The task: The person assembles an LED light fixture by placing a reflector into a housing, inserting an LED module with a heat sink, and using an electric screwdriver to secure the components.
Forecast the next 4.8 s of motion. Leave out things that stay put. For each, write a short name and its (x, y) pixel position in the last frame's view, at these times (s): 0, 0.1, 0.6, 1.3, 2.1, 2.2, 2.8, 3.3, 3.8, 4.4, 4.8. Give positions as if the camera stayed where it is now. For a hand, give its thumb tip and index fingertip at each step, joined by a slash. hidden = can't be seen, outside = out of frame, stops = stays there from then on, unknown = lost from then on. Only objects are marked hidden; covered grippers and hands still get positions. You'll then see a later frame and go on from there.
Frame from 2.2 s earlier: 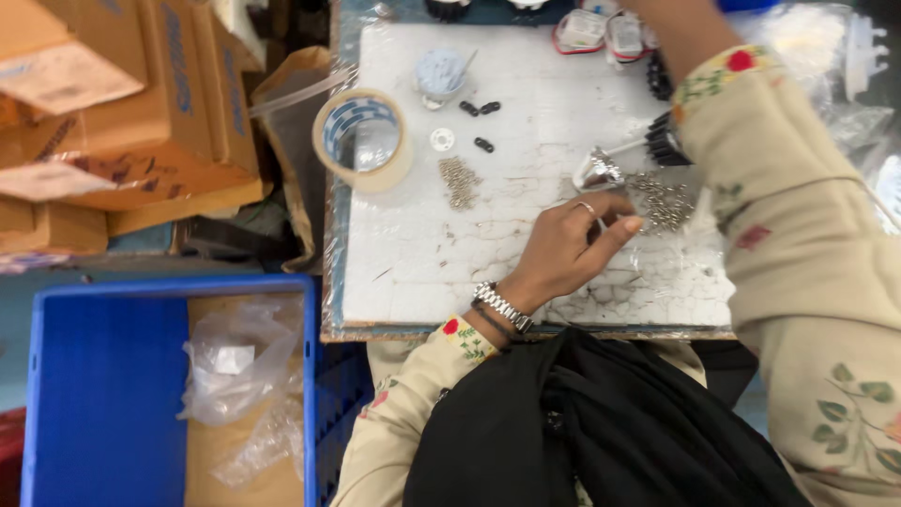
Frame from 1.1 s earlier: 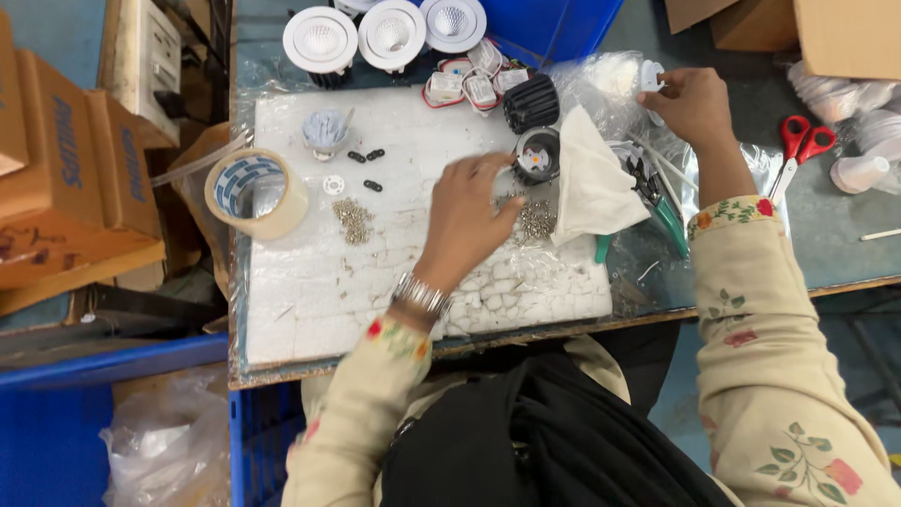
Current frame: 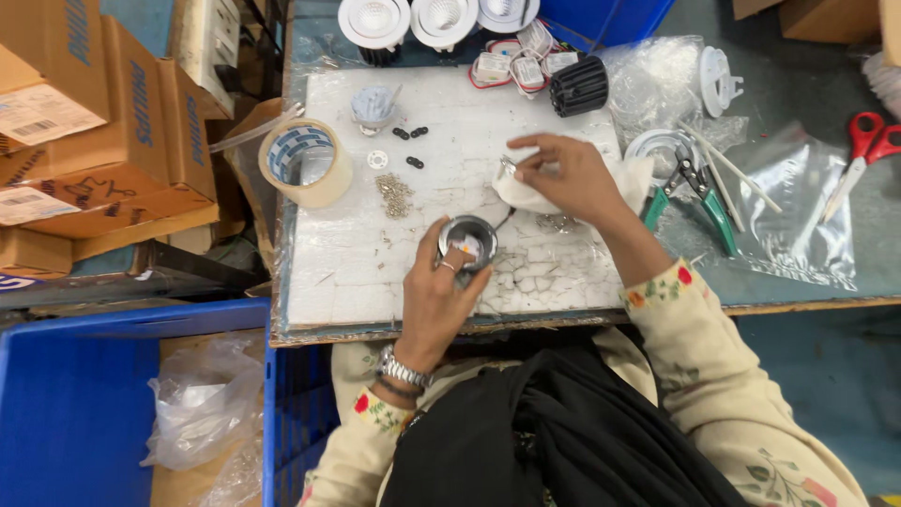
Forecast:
silver faceted reflector cone: (510, 172) (518, 154) (519, 121) (492, 272) (525, 290) (536, 283) (530, 300) (527, 303) (509, 281) (506, 294) (508, 297)
clear round lens: hidden hidden (534, 87) (561, 165) (595, 262) (581, 277) (551, 298) (550, 300) (553, 289) stops
white cloth: (598, 186) (570, 185) (592, 173) stops
left hand: (488, 269)/(468, 251) (488, 258)/(469, 240) (526, 235)/(505, 196) (505, 242)/(499, 230) (567, 289)/(558, 254) (573, 282)/(566, 252) (545, 273)/(547, 288) (546, 279)/(547, 294) (550, 273)/(537, 265) (543, 275)/(538, 286) (542, 274)/(531, 288)
right hand: (521, 174)/(514, 146) (531, 160)/(521, 132) (526, 138)/(525, 97) (580, 235)/(580, 215) (611, 262)/(611, 247) (599, 281)/(600, 267) (581, 294)/(566, 287) (577, 297)/(566, 291) (571, 291)/(572, 295) (569, 295)/(568, 300) (577, 291)/(570, 281)

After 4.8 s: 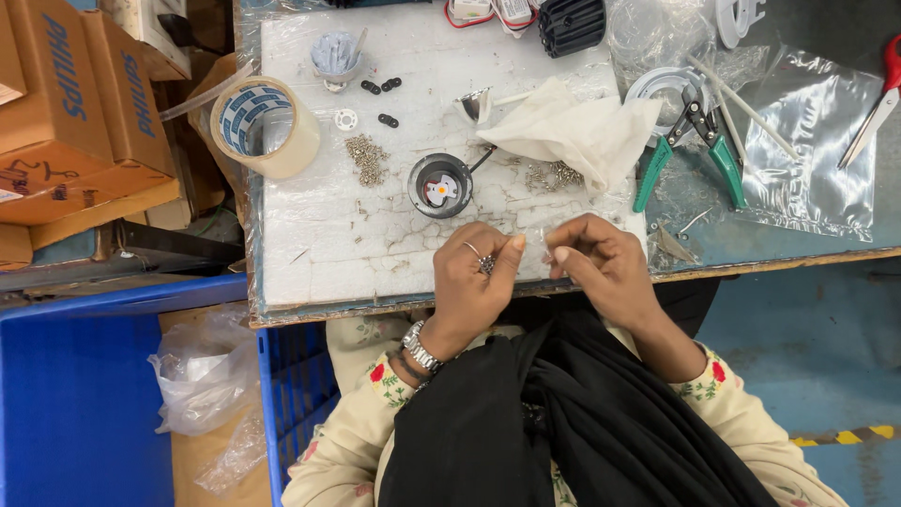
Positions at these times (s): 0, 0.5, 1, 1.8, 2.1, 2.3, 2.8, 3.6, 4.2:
silver faceted reflector cone: (486, 263) (499, 275) (497, 267) (465, 289) (203, 350) (178, 412) (182, 417) (197, 380) (328, 289)
clear round lens: (532, 251) (554, 258) (557, 261) (497, 260) (187, 298) (174, 369) (184, 374) (206, 337) (381, 264)
left hand: (520, 238)/(509, 254) (531, 246)/(521, 256) (533, 253)/(533, 267) (496, 265)/(486, 243) (196, 315)/(208, 318) (143, 387)/(166, 391) (166, 389)/(183, 385) (188, 351)/(209, 348) (361, 262)/(363, 283)
right hand: (561, 253)/(554, 242) (594, 228)/(603, 228) (591, 237)/(582, 229) (527, 248)/(521, 248) (421, 171)/(414, 164) (198, 163)/(169, 176) (242, 224)/(244, 227) (205, 260)/(184, 266) (380, 297)/(337, 242)

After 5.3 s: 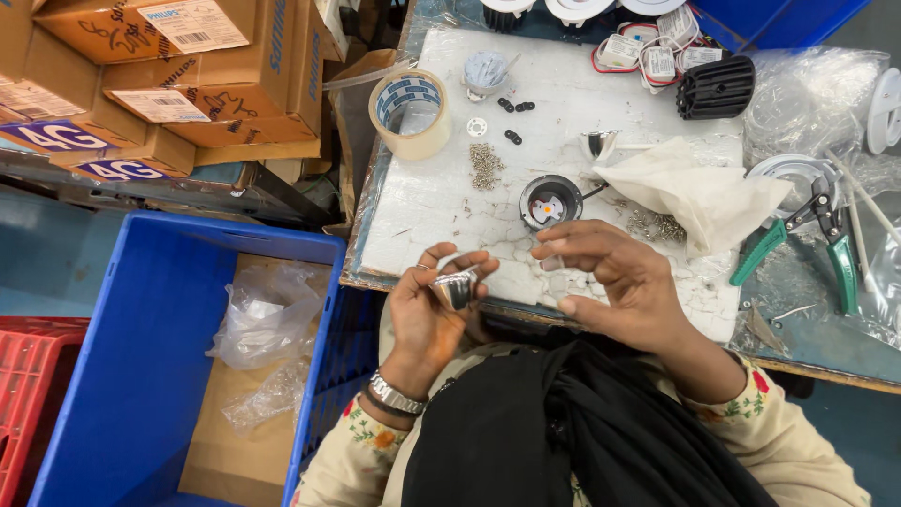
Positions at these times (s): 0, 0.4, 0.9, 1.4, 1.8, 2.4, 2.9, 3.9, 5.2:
silver faceted reflector cone: (455, 289) (463, 273) (479, 270) (486, 273) (563, 266) (570, 272) (570, 272) (557, 274) (571, 260)
clear round lens: (566, 279) (592, 266) (594, 261) (587, 259) (576, 264) (570, 271) (570, 268) hidden (571, 259)
left hand: (433, 267)/(451, 249) (434, 250)/(456, 246) (450, 258)/(480, 237) (464, 259)/(493, 238) (535, 259)/(566, 225) (567, 267)/(582, 230) (568, 272)/(573, 242) (552, 268)/(564, 249) (571, 292)/(568, 224)
right hand: (564, 302)/(555, 248) (624, 285)/(606, 228) (622, 288)/(617, 230) (607, 289)/(612, 230) (577, 309)/(606, 268) (559, 302)/(576, 268) (583, 279)/(565, 237) (567, 261)/(538, 245) (594, 275)/(569, 222)

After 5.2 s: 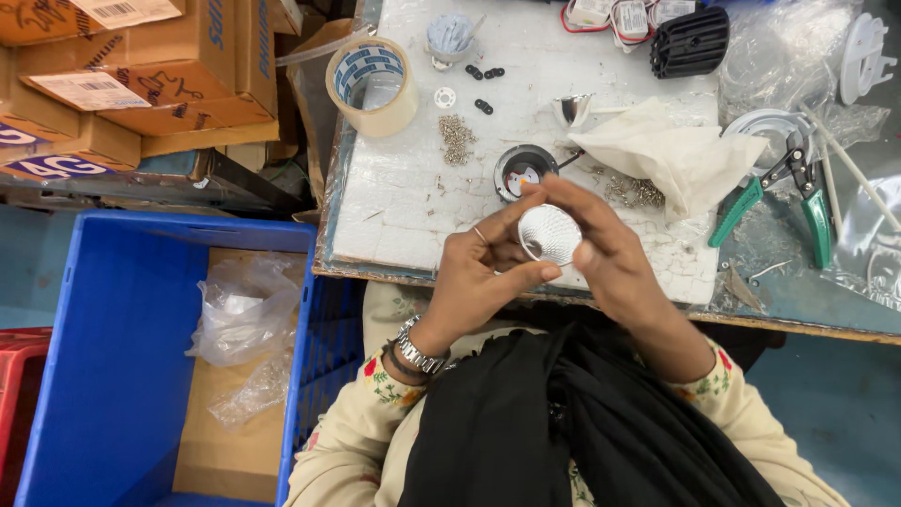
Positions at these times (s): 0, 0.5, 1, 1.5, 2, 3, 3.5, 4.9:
silver faceted reflector cone: (549, 235) (535, 245) (541, 256) (551, 269) (597, 326) (549, 227) (549, 244) (606, 199)
clear round lens: (549, 234) (535, 237) (541, 248) (555, 265) (554, 250) (552, 218) (552, 237) (628, 198)
left hand: (552, 269)/(544, 197) (533, 252)/(537, 215) (536, 267)/(533, 235) (552, 300)/(561, 234) (587, 363)/(603, 302) (540, 271)/(526, 221) (546, 273)/(532, 234) (540, 233)/(503, 134)
right hand: (574, 250)/(545, 195) (527, 286)/(550, 239) (535, 278)/(553, 235) (612, 294)/(593, 237) (638, 336)/(586, 245) (534, 258)/(554, 211) (539, 267)/(552, 233) (618, 227)/(648, 152)

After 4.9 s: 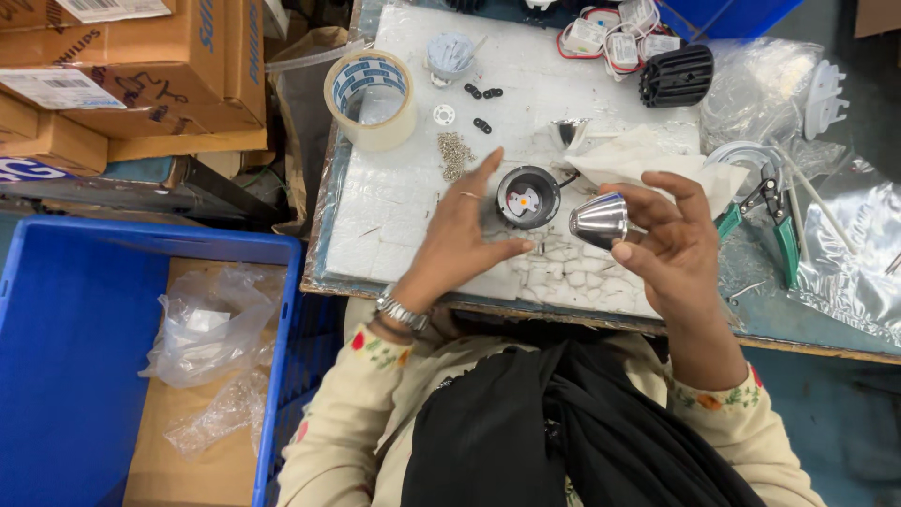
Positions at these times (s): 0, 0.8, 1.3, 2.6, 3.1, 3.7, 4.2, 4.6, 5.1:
black finned LED housing with wire: (528, 197) (531, 236) (532, 241) (532, 238) (535, 240) (537, 247) (532, 240) (504, 232) (506, 231)
silver faceted reflector cone: (601, 221) (580, 231) (537, 241) (534, 238) (537, 241) (541, 247) (529, 240) (495, 234) (499, 232)
clear round lens: (622, 221) (593, 229) (537, 241) (534, 238) (537, 241) (541, 247) (529, 240) (495, 234) (499, 232)
white round trim ring: (746, 169) (746, 169) (746, 169) (746, 169) (746, 169) (746, 169) (746, 169) (746, 169) (819, 100)
left hand: (533, 250)/(500, 153) (547, 275)/(525, 197) (536, 270)/(518, 201) (539, 271)/(522, 203) (541, 272)/(526, 203) (547, 275)/(528, 210) (549, 267)/(520, 201) (529, 252)/(508, 194) (532, 252)/(512, 195)
right hand: (612, 248)/(641, 178) (588, 251)/(590, 197) (531, 266)/(524, 199) (530, 268)/(522, 180) (529, 267)/(531, 215) (543, 268)/(541, 213) (606, 223)/(619, 165) (775, 145)/(790, 128) (827, 97)/(836, 89)

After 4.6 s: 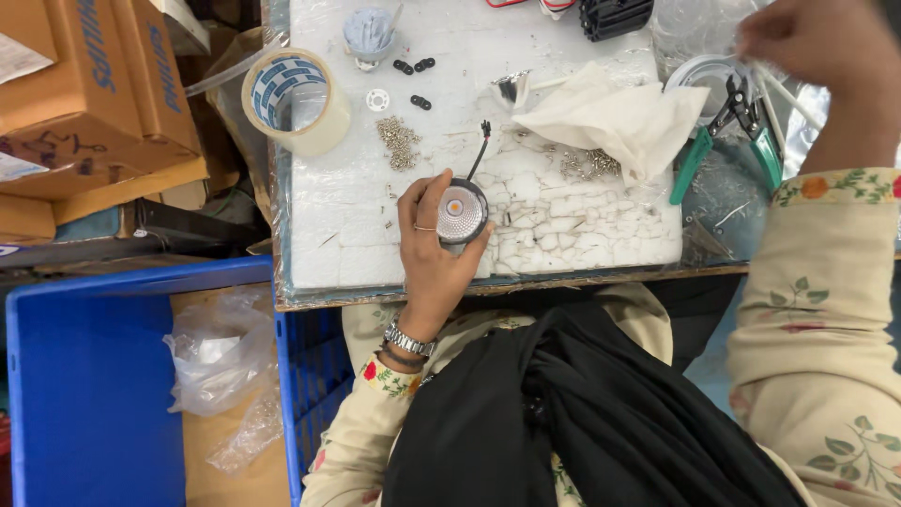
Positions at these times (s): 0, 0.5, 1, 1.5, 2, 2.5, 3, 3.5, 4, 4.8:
black finned LED housing with wire: (459, 211) (462, 209) (390, 211) (406, 220) (376, 206) (430, 167) (441, 118) stops
silver faceted reflector cone: (458, 211) (461, 209) (377, 232) (385, 242) (397, 208) (410, 172) (440, 115) stops
clear round lens: (458, 211) (461, 209) (376, 234) (384, 244) (396, 209) (408, 173) (440, 115) stops
white round trim ring: (708, 87) outside (517, 219) (503, 217) (499, 217) (505, 216) (505, 216) (515, 213) (518, 221) (499, 238)
green-handled wire cutters: (731, 134) (731, 134) (731, 134) (731, 134) (731, 134) (731, 134) (731, 134) (704, 161) (756, 144) (568, 245)
left hand: (486, 228)/(446, 174) (489, 227)/(451, 174) (435, 226)/(344, 187) (441, 241)/(365, 194) (372, 228)/(343, 191) (452, 192)/(407, 132) (484, 175)/(455, 115) (526, 257)/(505, 169) (508, 264)/(542, 177) (514, 294)/(492, 180)
right hand: (742, 49)/(757, 26) outside (534, 199)/(514, 166) (515, 262)/(513, 167) (523, 263)/(517, 169) (542, 245)/(550, 155) (792, 114)/(797, 108) (667, 212)/(726, 131) (753, 189)/(797, 117) (600, 279)/(574, 201)

